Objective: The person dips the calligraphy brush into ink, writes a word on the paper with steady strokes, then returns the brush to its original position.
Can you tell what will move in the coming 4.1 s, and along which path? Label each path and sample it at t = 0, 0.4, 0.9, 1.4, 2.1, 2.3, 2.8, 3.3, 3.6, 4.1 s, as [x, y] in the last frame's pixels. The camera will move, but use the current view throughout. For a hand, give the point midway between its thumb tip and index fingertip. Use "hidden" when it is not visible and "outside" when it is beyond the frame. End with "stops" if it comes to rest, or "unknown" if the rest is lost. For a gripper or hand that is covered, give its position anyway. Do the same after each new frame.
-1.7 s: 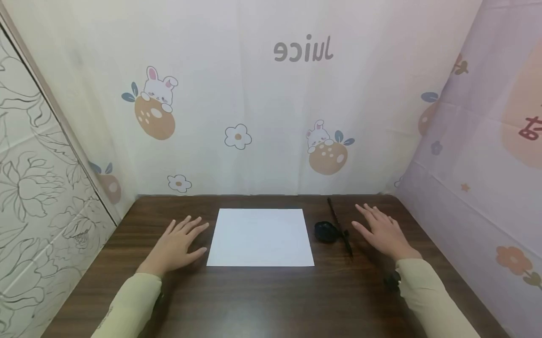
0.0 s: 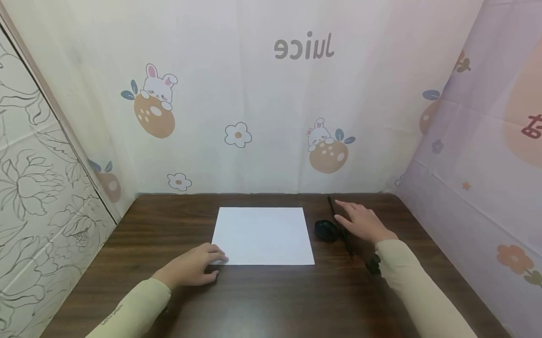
dark calligraphy brush: [340, 224] [340, 224] [340, 224] [340, 224] [339, 223] [339, 223] [339, 223] [340, 219] [342, 216] [345, 208]
right hand: [346, 210] [345, 207] [346, 207] [350, 215] [350, 217] [349, 216] [348, 219] [347, 215] [348, 212] [353, 198]

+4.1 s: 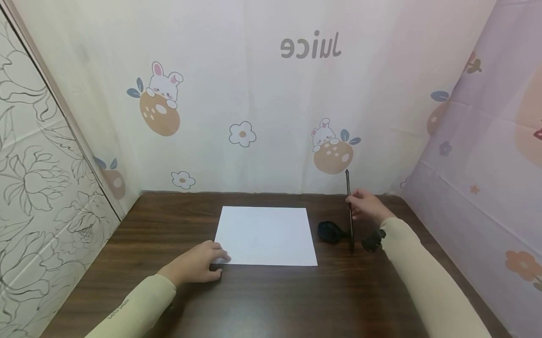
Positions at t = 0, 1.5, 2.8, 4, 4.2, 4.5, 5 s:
dark calligraphy brush: [350, 209] [353, 186] [348, 192] [359, 191] [360, 192] [362, 193] [365, 195]
right hand: [357, 199] [363, 179] [358, 189] [371, 186] [373, 187] [375, 188] [379, 189]

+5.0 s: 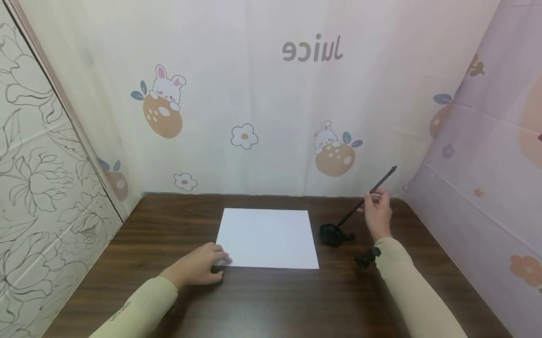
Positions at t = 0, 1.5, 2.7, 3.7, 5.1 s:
dark calligraphy brush: [367, 197] [375, 194] [355, 177] [310, 174] [255, 186]
right hand: [381, 192] [390, 188] [366, 173] [319, 171] [262, 183]

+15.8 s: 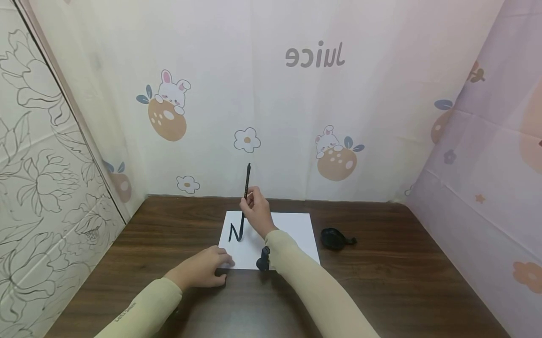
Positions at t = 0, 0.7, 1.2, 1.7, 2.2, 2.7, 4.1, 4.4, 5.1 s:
dark calligraphy brush: [245, 201] [246, 200] [246, 199] [245, 199] [246, 198] [247, 197] [257, 193] stops
right hand: [251, 197] [251, 196] [251, 196] [251, 196] [251, 195] [253, 195] [264, 191] stops

